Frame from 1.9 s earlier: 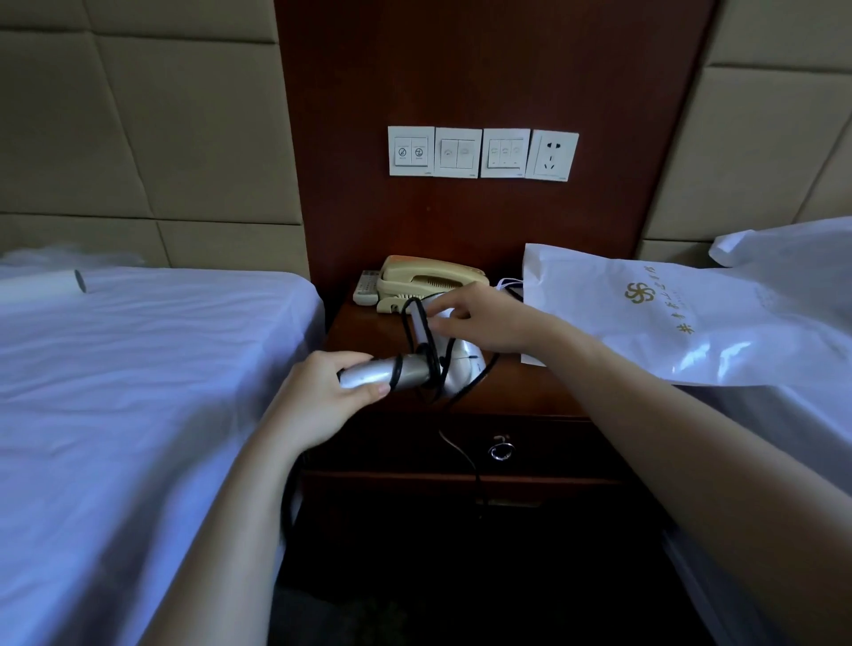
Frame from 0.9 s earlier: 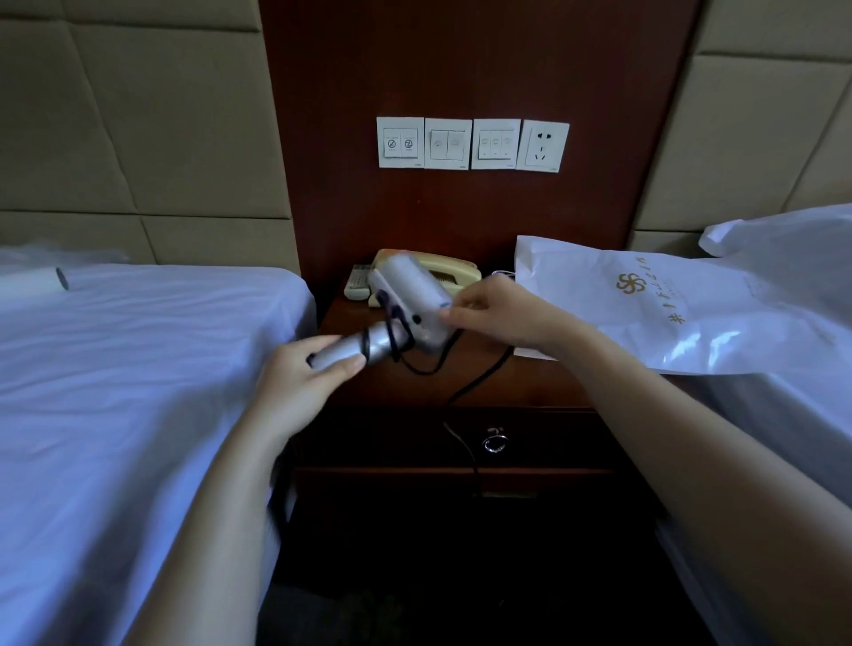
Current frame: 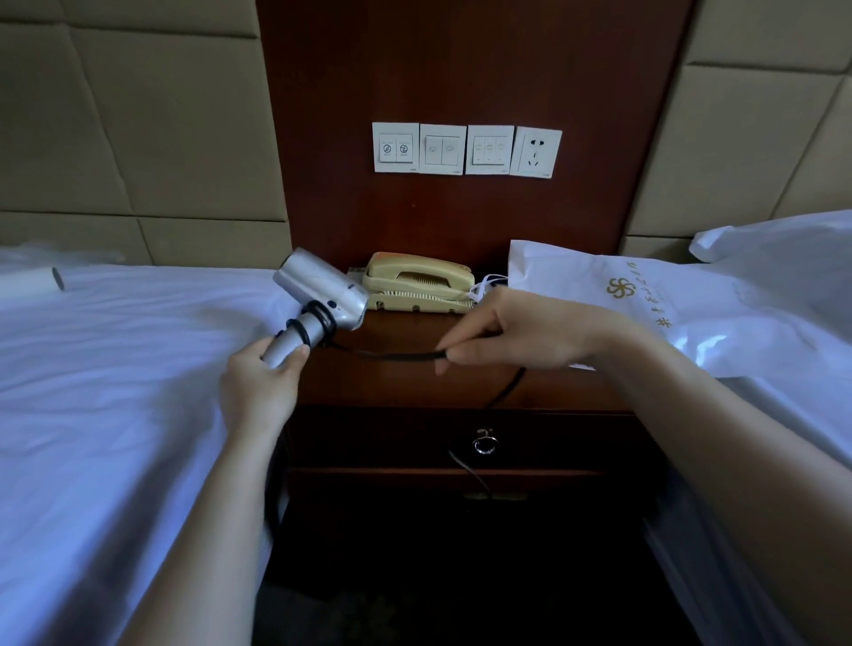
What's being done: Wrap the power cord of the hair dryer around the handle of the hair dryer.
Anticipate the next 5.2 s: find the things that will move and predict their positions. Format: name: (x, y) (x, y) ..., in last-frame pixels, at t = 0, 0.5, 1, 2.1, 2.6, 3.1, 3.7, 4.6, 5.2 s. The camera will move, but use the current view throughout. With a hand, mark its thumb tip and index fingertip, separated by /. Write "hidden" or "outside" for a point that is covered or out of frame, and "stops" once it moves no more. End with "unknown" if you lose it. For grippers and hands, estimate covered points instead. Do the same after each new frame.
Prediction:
silver hair dryer with black cord: (319, 309) (410, 343) (422, 363) (326, 292) (422, 350) (448, 362) (343, 275) (399, 348) (413, 369)
left hand: (300, 343)/(296, 347) (379, 343)/(362, 365) (336, 345)/(322, 387) (261, 352)/(273, 367) (329, 342)/(329, 374) (345, 349)/(344, 382) (279, 341)/(304, 358) (399, 396)/(409, 403) (404, 351)/(395, 383)
right hand: (446, 355)/(430, 368) (391, 222)/(379, 240) (442, 265)/(471, 284) (424, 357)/(458, 392) (425, 235)/(458, 263) (477, 301)/(485, 312) (440, 325)/(446, 389) (375, 327)/(396, 333) (358, 347)/(384, 362)

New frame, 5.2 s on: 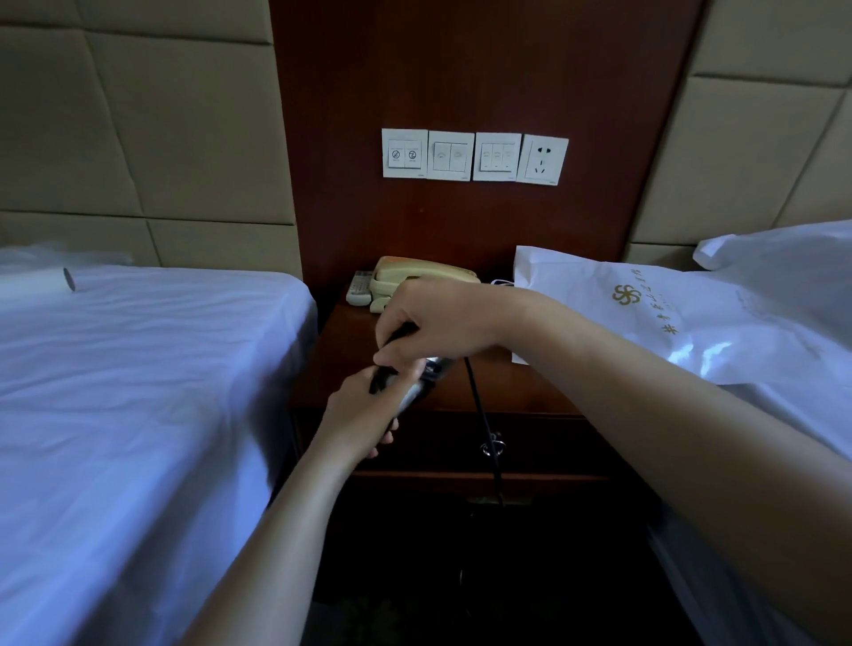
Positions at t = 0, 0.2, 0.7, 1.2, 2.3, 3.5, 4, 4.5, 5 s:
silver hair dryer with black cord: (426, 373) (438, 374) (416, 390) (394, 319) (461, 377) (406, 323) (330, 329) (416, 375) (433, 382)
left hand: (419, 354)/(408, 387) (410, 366)/(410, 399) (357, 377)/(354, 441) (348, 342)/(382, 384) (428, 365)/(421, 402) (361, 339)/(387, 370) (276, 357)/(315, 382) (356, 350)/(365, 402) (392, 372)/(379, 408)
right hand: (375, 351)/(400, 365) (376, 349)/(396, 358) (493, 286)/(530, 305) (509, 321)/(532, 349) (390, 305)/(421, 325) (481, 356)/(500, 384) (482, 386)/(519, 421) (411, 272)/(428, 304) (379, 271)/(418, 292)

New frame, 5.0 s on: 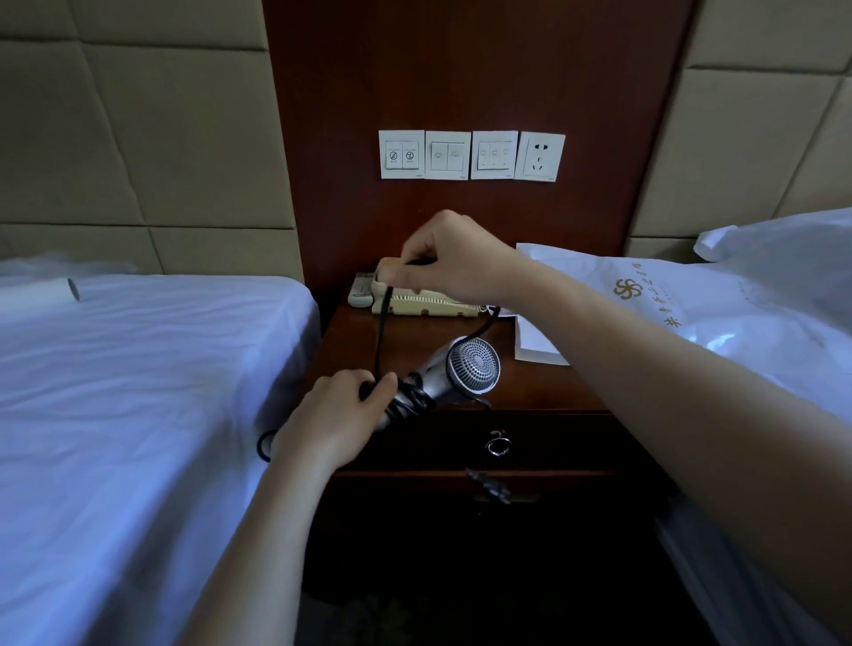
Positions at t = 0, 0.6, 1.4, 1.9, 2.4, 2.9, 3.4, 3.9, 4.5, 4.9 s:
silver hair dryer with black cord: (437, 381) (418, 366) (367, 342) (425, 386) (445, 387) (456, 423) (420, 357) (364, 338) (469, 436) (420, 317)
left hand: (395, 372)/(383, 408) (352, 367)/(369, 416) (316, 347)/(345, 381) (435, 394)/(403, 379) (394, 370)/(396, 403) (390, 397)/(384, 431) (356, 366)/(396, 406) (310, 361)/(341, 397) (411, 396)/(396, 442) (356, 334)/(420, 393)
right hand: (379, 272)/(418, 291) (480, 286)/(509, 323) (437, 366)/(458, 402) (378, 359)/(407, 370) (392, 352)/(423, 368) (447, 321)/(486, 353) (483, 399)/(491, 412) (457, 394)/(481, 421) (445, 329)/(483, 339) (459, 361)/(455, 352)

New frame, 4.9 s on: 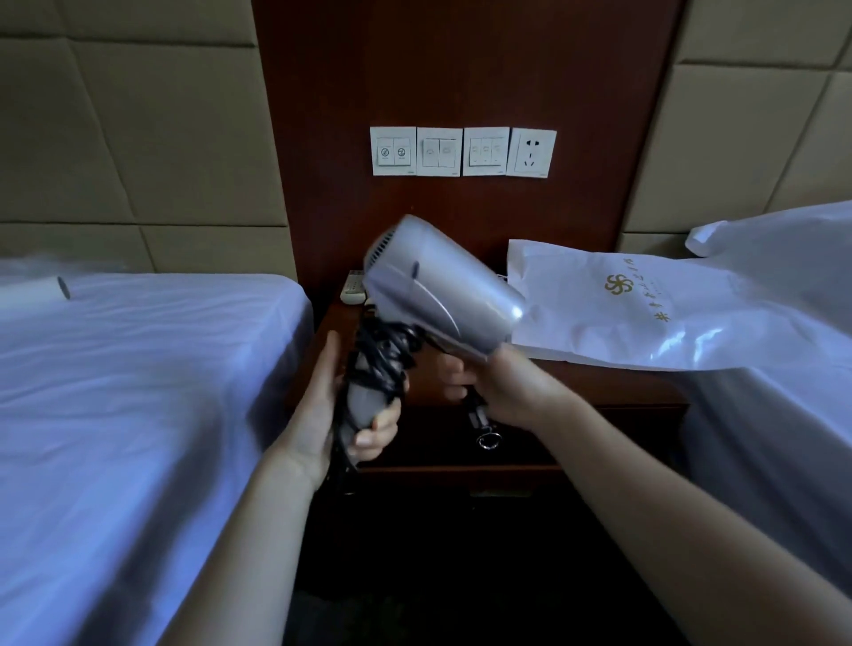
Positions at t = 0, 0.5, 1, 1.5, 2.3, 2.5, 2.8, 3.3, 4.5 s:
silver hair dryer with black cord: (406, 313) (384, 310) (418, 327) (420, 333) (413, 352) (409, 347) (414, 341) (427, 335) (418, 331)
left hand: (342, 330)/(407, 389) (361, 326)/(390, 368) (389, 330)/(437, 366) (396, 334)/(443, 371) (393, 341)/(437, 367) (389, 336)/(430, 361) (391, 330)/(440, 359) (404, 326)/(456, 357) (394, 330)/(445, 353)
right hand: (448, 357)/(442, 348) (435, 362)/(406, 365) (443, 384)/(430, 377) (455, 384)/(425, 367) (445, 388)/(426, 414) (427, 399)/(424, 407) (435, 387)/(425, 410) (471, 374)/(442, 380) (471, 375)/(450, 381)

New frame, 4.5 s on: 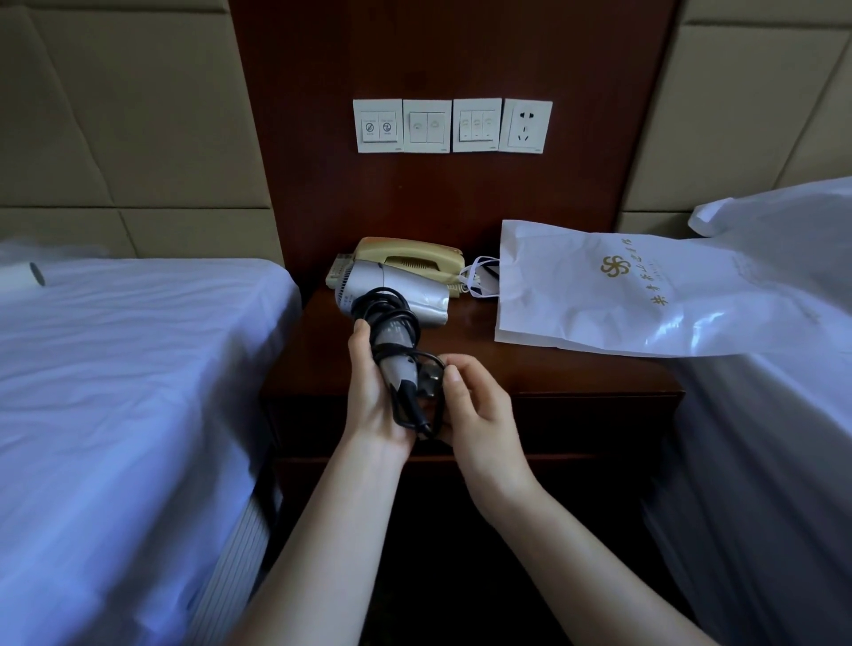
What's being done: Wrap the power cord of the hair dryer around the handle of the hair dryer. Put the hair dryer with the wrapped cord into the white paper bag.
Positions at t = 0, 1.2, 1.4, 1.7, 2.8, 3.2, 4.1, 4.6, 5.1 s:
silver hair dryer with black cord: (389, 317) (402, 307) (399, 296) (463, 293) (656, 285) (670, 287) (549, 304) (545, 336) (574, 308)
white paper bag with gold logo: (636, 292) (636, 292) (636, 292) (636, 292) (636, 292) (678, 307) (498, 310) (497, 337) (509, 347)
left hand: (366, 316)/(419, 340) (374, 310)/(433, 340) (374, 301)/(439, 324) (457, 323)/(470, 320) (536, 325)/(495, 314) (520, 328)/(509, 334) (462, 380)/(470, 382) (393, 416)/(384, 370) (445, 329)/(419, 356)
right hand: (445, 363)/(421, 370) (447, 357)/(444, 336) (445, 352)/(417, 355) (442, 358)/(432, 360) (636, 340)/(652, 331) (651, 345)/(670, 341) (537, 368)/(551, 352) (543, 390)/(552, 384) (583, 388)/(592, 379)

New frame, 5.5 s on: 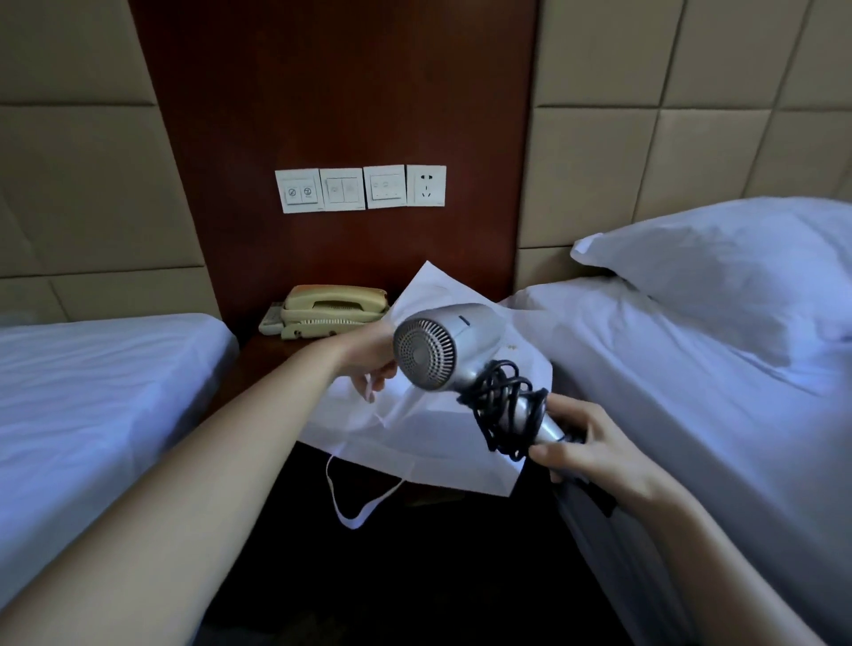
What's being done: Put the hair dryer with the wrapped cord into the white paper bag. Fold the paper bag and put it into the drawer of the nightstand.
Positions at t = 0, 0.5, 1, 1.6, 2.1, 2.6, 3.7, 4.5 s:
silver hair dryer with black cord: (477, 380) (484, 438) (515, 400) (506, 382) (481, 334) (462, 339) hidden hidden
white paper bag with gold logo: (426, 397) (448, 376) (461, 354) (536, 374) (523, 348) (506, 357) (484, 400) (476, 392)
left hand: (402, 353)/(402, 369) (468, 316)/(441, 332) (428, 379)/(424, 359) (493, 295)/(484, 311) (483, 252)/(473, 273) (471, 271)/(462, 291) (410, 509)/(445, 417) (371, 438)/(410, 398)
right hand: (529, 455)/(504, 428) (524, 491)/(512, 465) (535, 444)/(531, 430) (506, 398)/(515, 416) (472, 338)/(479, 351) (462, 345)/(455, 352) (609, 457)/(575, 406) (549, 423)/(565, 406)

